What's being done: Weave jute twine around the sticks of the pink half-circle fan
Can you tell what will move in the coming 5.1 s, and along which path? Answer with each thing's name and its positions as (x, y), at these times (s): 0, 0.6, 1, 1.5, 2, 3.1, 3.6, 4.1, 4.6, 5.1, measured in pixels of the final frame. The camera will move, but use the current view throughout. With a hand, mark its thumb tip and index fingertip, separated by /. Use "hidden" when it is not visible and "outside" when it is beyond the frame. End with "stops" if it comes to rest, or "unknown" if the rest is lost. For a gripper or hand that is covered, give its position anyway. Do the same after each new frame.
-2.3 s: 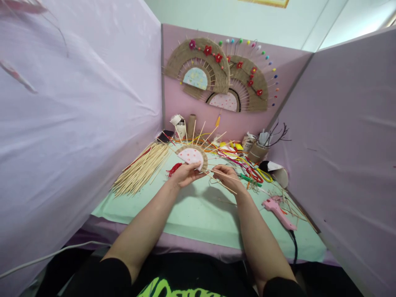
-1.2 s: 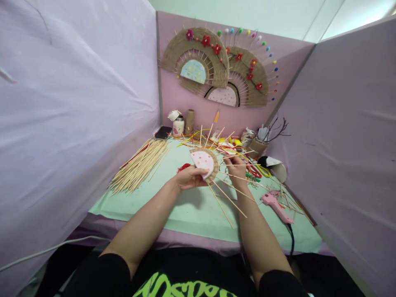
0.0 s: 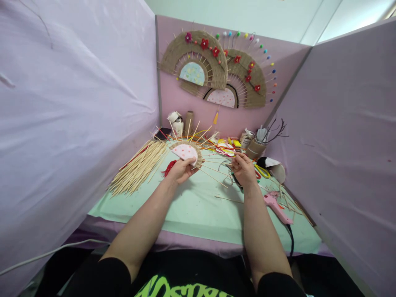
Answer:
pink half-circle fan with sticks: (187, 153) (196, 159) (202, 164) (203, 160) (196, 154) (208, 166) (203, 167) (200, 165) (198, 163) (207, 174)
strand of jute twine: (230, 163) (222, 164) (222, 163) (223, 164) (223, 162) (226, 161) (226, 163) (230, 160) (238, 161) (225, 159)
left hand: (196, 159)/(198, 155) (197, 166)/(202, 162) (201, 173)/(208, 170) (206, 172)/(209, 169) (202, 164)/(204, 160) (206, 178)/(214, 174) (207, 173)/(215, 171) (204, 169)/(210, 165) (201, 168)/(206, 164) (208, 180)/(217, 178)
right hand: (235, 156)/(235, 155) (225, 163)/(223, 161) (223, 159)/(223, 160) (225, 158)/(224, 160) (225, 158)/(225, 159) (228, 157)/(227, 158) (228, 157)/(227, 159) (234, 154)/(234, 155) (249, 154)/(249, 153) (230, 155)/(231, 153)

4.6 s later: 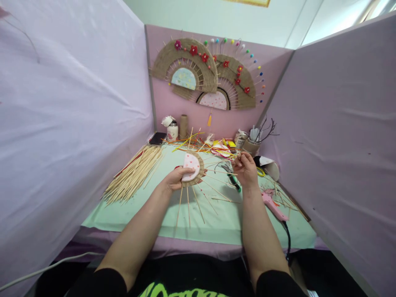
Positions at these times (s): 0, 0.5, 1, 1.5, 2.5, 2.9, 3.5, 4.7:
pink half-circle fan with sticks: (192, 167) (202, 177) (204, 178) (204, 178) (202, 177) (205, 183) (204, 185) (207, 192)
strand of jute twine: (231, 162) (219, 161) (216, 159) (221, 160) (232, 160) (213, 159) (215, 158) (231, 159)
left hand: (196, 171)/(201, 167) (203, 183)/(211, 180) (206, 186)/(215, 182) (206, 185)/(214, 178) (204, 184)/(213, 175) (206, 190)/(218, 185) (206, 184)/(218, 183) (210, 191)/(220, 191)
right hand: (241, 155)/(242, 153) (223, 157)/(225, 154) (220, 158)/(223, 154) (224, 156)/(226, 153) (240, 154)/(244, 151) (214, 160)/(215, 154) (217, 160)/(219, 153) (242, 154)/(243, 149)

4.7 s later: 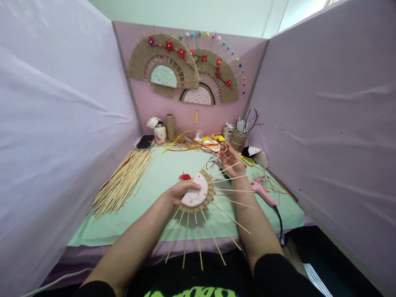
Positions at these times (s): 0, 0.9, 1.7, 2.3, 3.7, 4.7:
pink half-circle fan with sticks: (197, 191) (199, 194) (201, 199) (190, 181) (186, 178) (189, 178)
strand of jute twine: (219, 154) (197, 165) (222, 159) (214, 158) (217, 161) (221, 158)
left hand: (201, 189)/(211, 188) (204, 193)/(211, 179) (208, 199)/(213, 179) (194, 179)/(193, 160) (189, 173)/(189, 160) (191, 173)/(191, 162)
right hand: (228, 148)/(229, 143) (201, 161)/(198, 154) (228, 148)/(230, 147) (216, 153)/(216, 154) (223, 151)/(222, 150) (224, 150)/(224, 146)

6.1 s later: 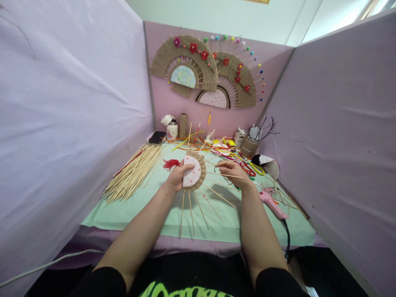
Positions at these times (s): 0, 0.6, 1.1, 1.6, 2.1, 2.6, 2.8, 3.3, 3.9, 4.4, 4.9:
pink half-circle fan with sticks: (193, 171) (193, 174) (188, 167) (188, 166) (185, 165) (188, 167) (185, 165) (182, 163) (183, 164) (185, 161) (184, 160)
strand of jute twine: (216, 167) (232, 163) (211, 176) (209, 174) (217, 167) (229, 163) (228, 163) (216, 165) (199, 177) (201, 174) (202, 173)
left hand: (196, 166)/(195, 161) (198, 169)/(196, 165) (190, 160)/(188, 156) (188, 159)/(191, 156) (185, 158)/(186, 155) (190, 160)/(186, 156) (186, 158)/(182, 154) (181, 155)/(180, 151) (183, 160)/(184, 155) (191, 163)/(191, 152) (190, 160)/(191, 153)
right hand: (218, 169)/(215, 167) (239, 153)/(237, 153) (211, 176)/(211, 178) (210, 176)/(209, 178) (219, 169)/(217, 166) (235, 156)/(236, 158) (234, 156)/(233, 158) (220, 161)/(215, 163) (200, 178)/(198, 180) (202, 174)/(200, 177) (204, 174)/(202, 176)

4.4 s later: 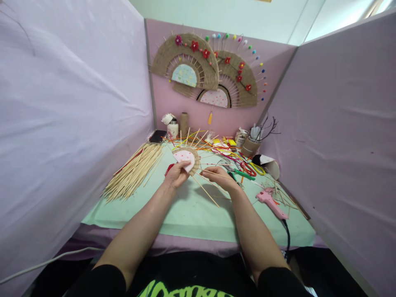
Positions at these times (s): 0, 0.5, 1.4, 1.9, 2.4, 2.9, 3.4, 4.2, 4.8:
pink half-circle fan with sticks: (186, 160) (184, 159) (184, 159) (179, 157) (181, 157) (180, 158) (173, 156) (169, 156) (179, 158)
strand of jute twine: (201, 173) (202, 172) (229, 162) (216, 164) (200, 175) (199, 177) (207, 172) (199, 177) (189, 181)
left hand: (191, 162)/(192, 152) (190, 159)/(192, 152) (190, 159)/(186, 151) (185, 156)/(184, 149) (185, 155)/(189, 149) (185, 155)/(187, 151) (179, 153)/(177, 148) (174, 152)/(171, 147) (185, 159)/(184, 150)
right hand: (202, 173)/(200, 176) (205, 173)/(202, 176) (232, 155)/(232, 154) (216, 163)/(216, 162) (202, 178)/(200, 180) (202, 181)/(200, 183) (210, 174)/(208, 175) (200, 180)/(203, 183) (189, 188)/(191, 192)

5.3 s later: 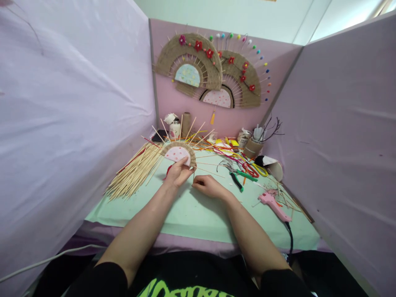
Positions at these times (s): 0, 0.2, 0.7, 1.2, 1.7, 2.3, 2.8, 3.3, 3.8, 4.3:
pink half-circle fan with sticks: (178, 155) (177, 154) (172, 152) (166, 150) (182, 154) (187, 158) (173, 154) (187, 159) (200, 165) (197, 162)
strand of jute twine: (194, 179) (194, 179) (202, 174) (202, 176) (204, 172) (217, 167) (216, 168) (221, 165) (223, 165) (225, 164)
left hand: (189, 157)/(189, 150) (188, 156)/(187, 152) (182, 153)/(181, 149) (179, 150)/(173, 147) (191, 157)/(190, 152) (196, 162)/(197, 159) (184, 155)/(181, 153) (196, 163)/(197, 160) (208, 173)/(208, 169) (205, 169)/(206, 166)
right hand: (194, 185)/(197, 188) (194, 185)/(198, 188) (205, 177)/(206, 179) (205, 178)/(205, 180) (205, 173)/(205, 177) (218, 160)/(218, 163) (218, 167)/(218, 168) (223, 160)/(223, 161) (225, 158)/(225, 160) (226, 157)/(226, 159)

